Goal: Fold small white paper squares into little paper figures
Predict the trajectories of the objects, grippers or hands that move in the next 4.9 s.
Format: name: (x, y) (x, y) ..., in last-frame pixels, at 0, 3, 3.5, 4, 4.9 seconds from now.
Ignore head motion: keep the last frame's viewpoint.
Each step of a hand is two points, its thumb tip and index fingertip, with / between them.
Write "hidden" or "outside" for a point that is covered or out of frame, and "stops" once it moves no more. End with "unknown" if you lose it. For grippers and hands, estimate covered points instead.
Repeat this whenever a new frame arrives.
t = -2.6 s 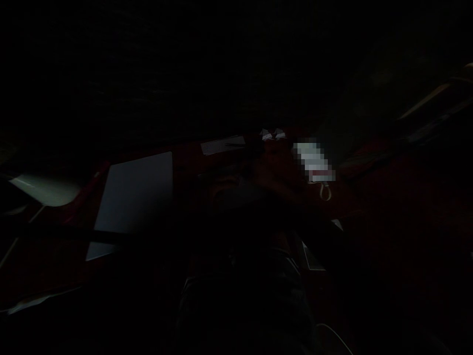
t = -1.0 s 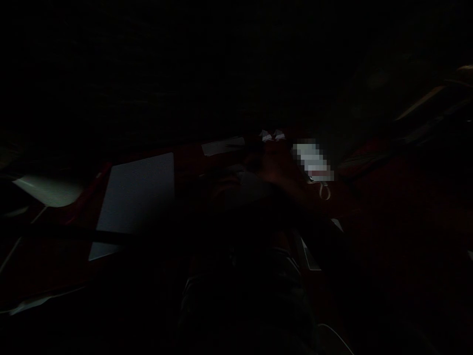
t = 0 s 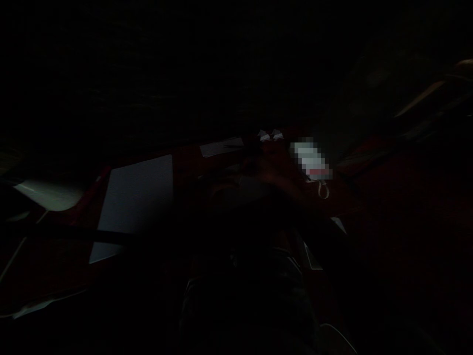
small white folded paper: (245, 181) (244, 184) (242, 183) (238, 179) (232, 175)
left hand: (234, 196)/(239, 186) (233, 195)/(236, 185) (235, 191)/(238, 180) (228, 189)/(231, 190) (224, 177)/(227, 180)

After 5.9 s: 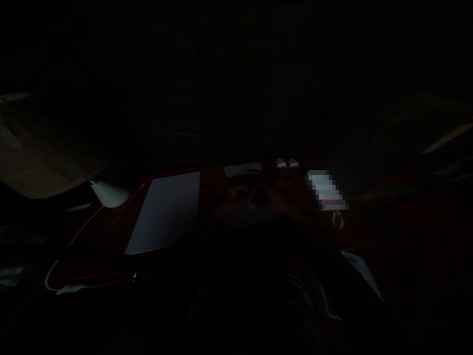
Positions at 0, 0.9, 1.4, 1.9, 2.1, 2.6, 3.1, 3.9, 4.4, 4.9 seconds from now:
small white folded paper: (251, 198) (247, 189) (246, 191) (248, 191) (247, 191) (245, 189) stops
left hand: (252, 194)/(248, 195) (244, 182)/(243, 187) (243, 186)/(240, 189) unknown

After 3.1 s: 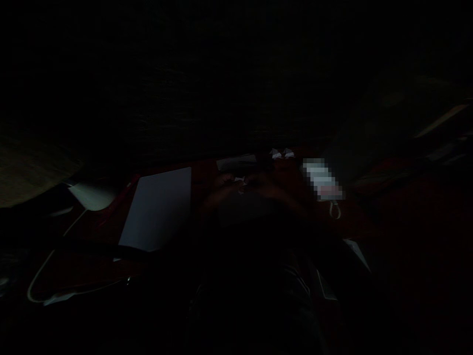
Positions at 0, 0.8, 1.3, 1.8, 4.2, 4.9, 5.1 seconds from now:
right hand: (236, 190)/(242, 191) (236, 185)/(244, 188) (236, 187)/(243, 190) (237, 186)/(240, 186) (242, 174)/(245, 177) (242, 179)/(247, 174) (239, 179)/(239, 175)

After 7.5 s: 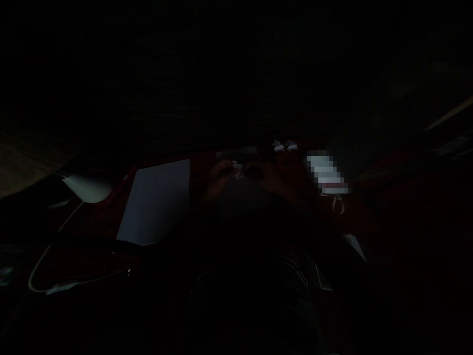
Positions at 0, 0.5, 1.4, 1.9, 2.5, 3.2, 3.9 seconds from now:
right hand: (245, 174)/(242, 175) (245, 175)/(241, 175) (247, 176)/(241, 175) (248, 175)/(243, 176) (249, 173)/(242, 163) (247, 172)/(241, 170) (242, 170)/(245, 171)

